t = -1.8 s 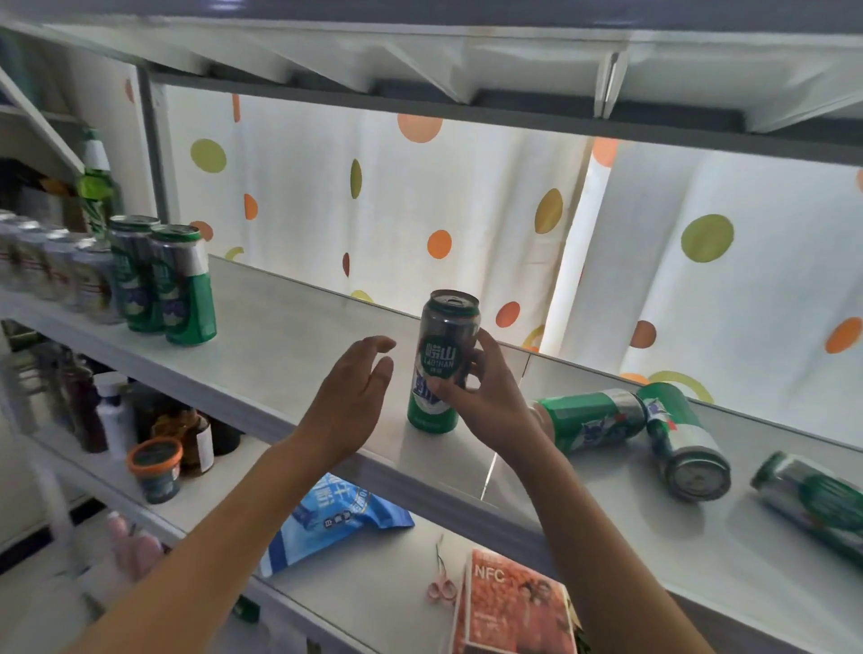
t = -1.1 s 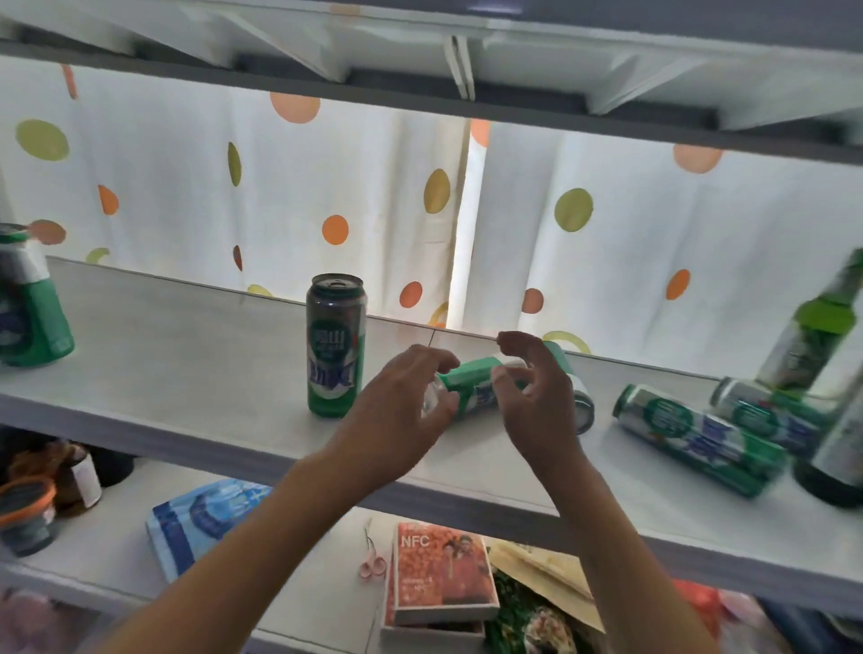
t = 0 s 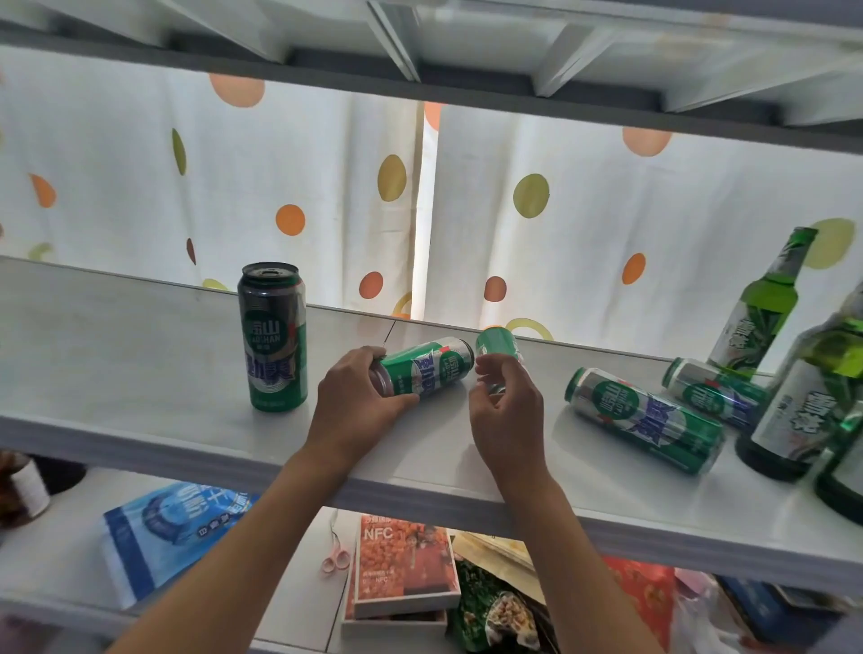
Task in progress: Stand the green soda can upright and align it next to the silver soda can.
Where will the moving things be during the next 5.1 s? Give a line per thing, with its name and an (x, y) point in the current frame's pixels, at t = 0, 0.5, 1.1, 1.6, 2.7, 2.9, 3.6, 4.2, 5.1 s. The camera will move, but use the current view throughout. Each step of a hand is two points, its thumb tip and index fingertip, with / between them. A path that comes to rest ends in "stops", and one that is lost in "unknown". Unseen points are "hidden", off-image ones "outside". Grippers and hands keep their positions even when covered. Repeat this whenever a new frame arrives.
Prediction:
tall green and silver can: (422, 369) (421, 348) (363, 305) (328, 319) (331, 350) stops
tall green and silver can: (498, 355) (498, 355) (498, 355) (498, 355) (498, 355) (498, 355) (498, 355) (518, 371) (475, 297)
left hand: (420, 393)/(384, 347) (424, 379)/(378, 343) (368, 367)/(309, 335) (276, 397)/(255, 351) (357, 411)/(353, 372) (420, 403)/(425, 375) (495, 403)/(552, 369) (495, 390)/(536, 357) (522, 229)/(478, 194)
right hand: (481, 383)/(475, 362) (452, 339)/(480, 313) (387, 267)/(403, 246) (317, 304)/(342, 244) (369, 328)/(400, 280) (446, 339)/(465, 299) (576, 377)/(583, 340) (570, 399)/(572, 362) (474, 369)/(505, 301)

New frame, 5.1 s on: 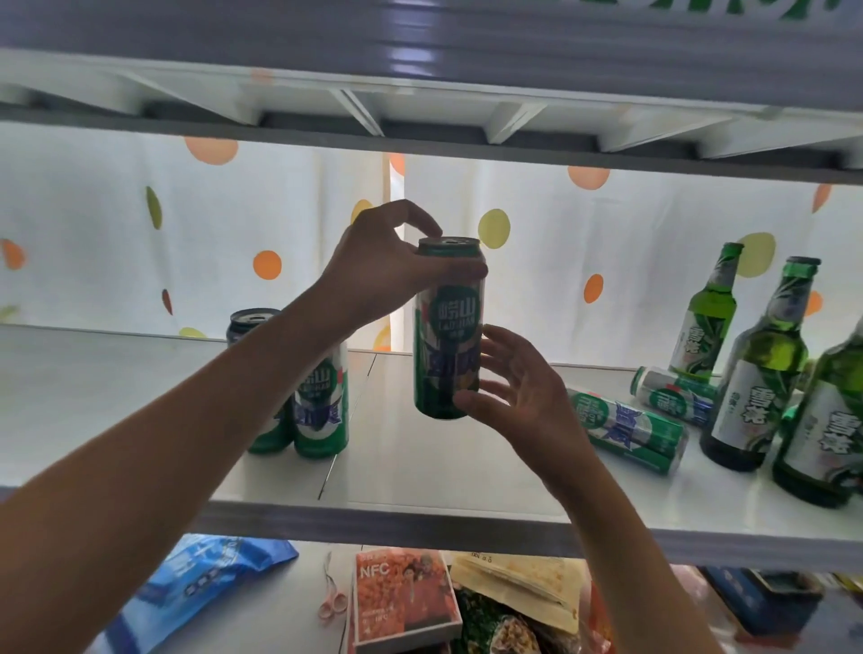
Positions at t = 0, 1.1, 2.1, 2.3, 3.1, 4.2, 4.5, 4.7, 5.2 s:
tall green and silver can: (449, 328) (394, 390) stops
tall green and silver can: (626, 430) (626, 430) (626, 430) (626, 430) (612, 428) (589, 399) (564, 405) (535, 405) (482, 384)
left hand: (484, 266)/(444, 237) (354, 344)/(372, 312) (557, 457)/(578, 422) (576, 457)/(595, 422) (556, 426)/(605, 372) (549, 356)/(591, 351) (522, 347)/(581, 347) (488, 351)/(554, 340) (430, 364)/(455, 307)
right hand: (454, 393)/(477, 328) (380, 433)/(407, 376) (599, 476)/(627, 426) (649, 488)/(677, 436) (659, 427)/(671, 381) (604, 431)/(624, 369) (554, 441)/(567, 390) (519, 436)/(537, 391) (458, 431)/(481, 385)

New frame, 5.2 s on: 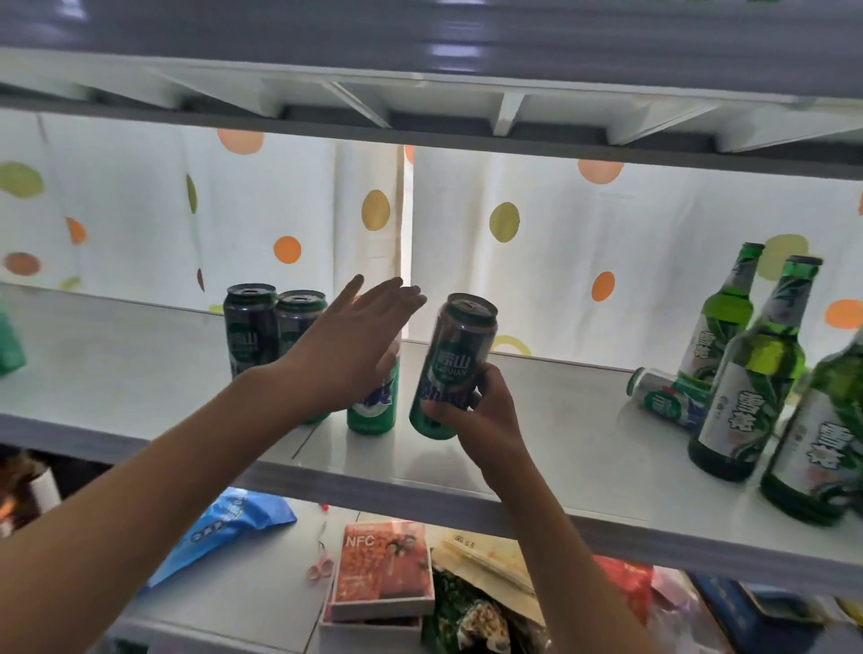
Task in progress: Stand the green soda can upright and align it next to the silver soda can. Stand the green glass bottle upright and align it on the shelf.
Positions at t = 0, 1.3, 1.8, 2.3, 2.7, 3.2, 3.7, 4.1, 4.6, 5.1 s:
tall green and silver can: (453, 367) (428, 374) stops
tall green and silver can: (670, 398) (670, 398) (670, 398) (670, 398) (670, 398) (670, 398) (657, 402) (617, 402) (599, 392) (580, 342)
left hand: (397, 343)/(423, 289) (459, 435)/(501, 377) (650, 483)/(718, 434) (759, 497)/(820, 468) (648, 409)/(668, 373) (635, 405)/(681, 366) (613, 395)/(630, 372) (568, 408)/(577, 382) (574, 394)/(580, 348) (625, 294)/(597, 240)
right hand: (423, 409)/(453, 368) (501, 427)/(526, 374) (756, 507)/(795, 438) (831, 498)/outside (723, 435)/(725, 382) (716, 421)/(719, 378) (694, 423)/(695, 384) (656, 433)/(651, 402) (623, 433)/(641, 385) (566, 385)/(592, 331)

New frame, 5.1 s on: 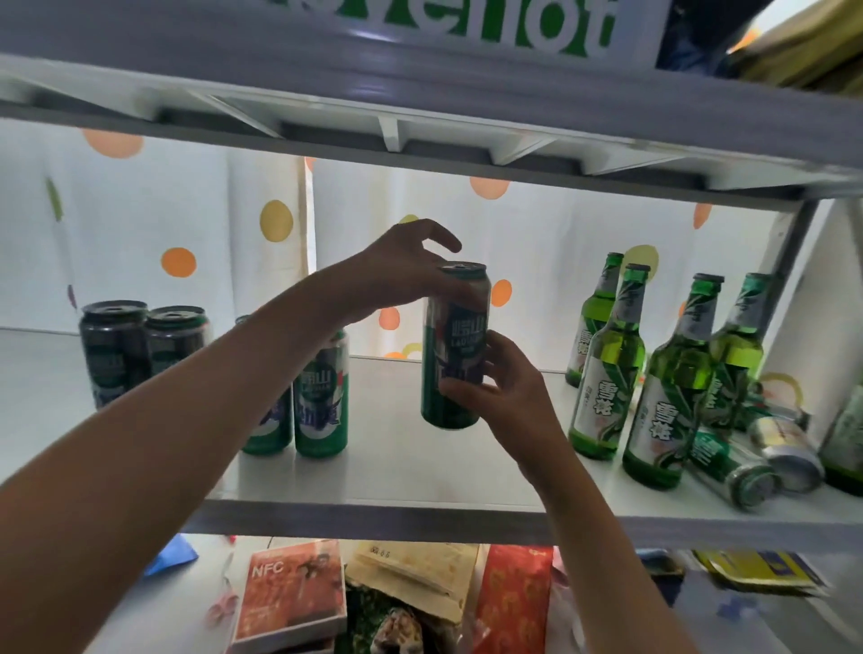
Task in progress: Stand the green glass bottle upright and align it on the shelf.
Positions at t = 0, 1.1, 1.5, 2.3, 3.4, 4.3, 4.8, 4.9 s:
tall green and silver can: (454, 345) (375, 391) (379, 389) (372, 395) stops
tall green and silver can: (732, 469) (732, 469) (732, 469) (732, 469) (727, 460) (800, 411) (564, 375) (533, 375)
left hand: (483, 299)/(463, 251) (316, 373)/(348, 329) (327, 445)/(348, 398) (520, 531)/(552, 471) (673, 482)/(681, 438) (779, 496)/(704, 378) (596, 455)/(543, 377) (564, 452)/(524, 388)
right hand: (441, 386)/(466, 334) (355, 428)/(377, 381) (350, 427)/(385, 378) (584, 511)/(633, 460) (715, 478)/(770, 452) (796, 377)/outside (581, 346)/(585, 309) (549, 346)/(547, 310)

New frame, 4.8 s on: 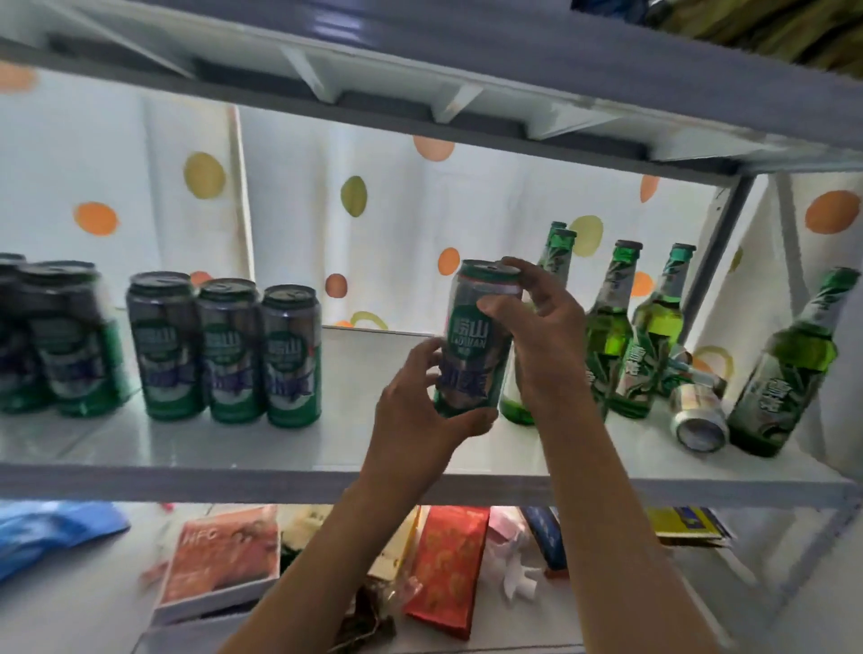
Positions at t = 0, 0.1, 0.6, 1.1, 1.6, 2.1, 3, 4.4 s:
tall green and silver can: (476, 338) (446, 339) (380, 353) (361, 356) (364, 363) stops
short silver can: (697, 415) (697, 415) (697, 415) (697, 415) (697, 415) (697, 415) (699, 409) (685, 349)
left hand: (498, 417)/(453, 340) (469, 414)/(435, 351) (404, 409)/(361, 366) (388, 404)/(343, 373) (387, 417)/(334, 369) (426, 447)/(435, 374) (663, 467)/(693, 412) (689, 427)/(638, 327)
right hand: (484, 307)/(495, 270) (453, 308)/(459, 271) (391, 335)/(395, 292) (398, 363)/(396, 318) (409, 391)/(410, 351) (482, 416)/(482, 365) (681, 411)/(727, 408) (703, 343)/(751, 310)

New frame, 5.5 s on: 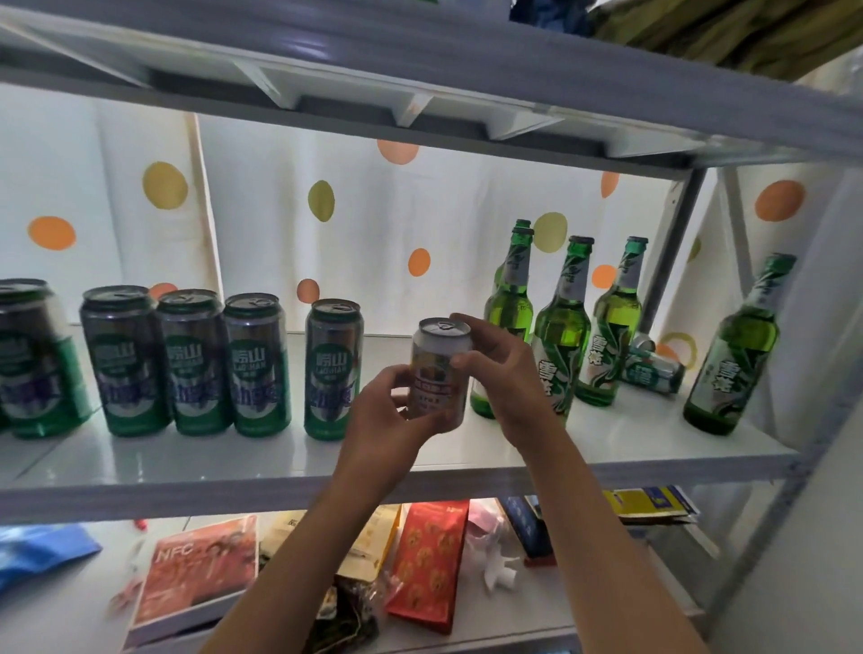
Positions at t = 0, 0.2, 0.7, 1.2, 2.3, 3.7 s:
short silver can: (440, 373) (433, 380) (415, 389) (410, 379) stops
left hand: (457, 414)/(427, 371) (455, 414)/(419, 377) (432, 416)/(394, 390) (448, 451)/(414, 391) (588, 353)/(600, 305) (545, 356)/(580, 313)
right hand: (457, 362)/(450, 324) (451, 366)/(452, 323) (450, 378)/(446, 334) (479, 399)/(480, 352) (562, 336)/(555, 331) (560, 293)/(566, 264)

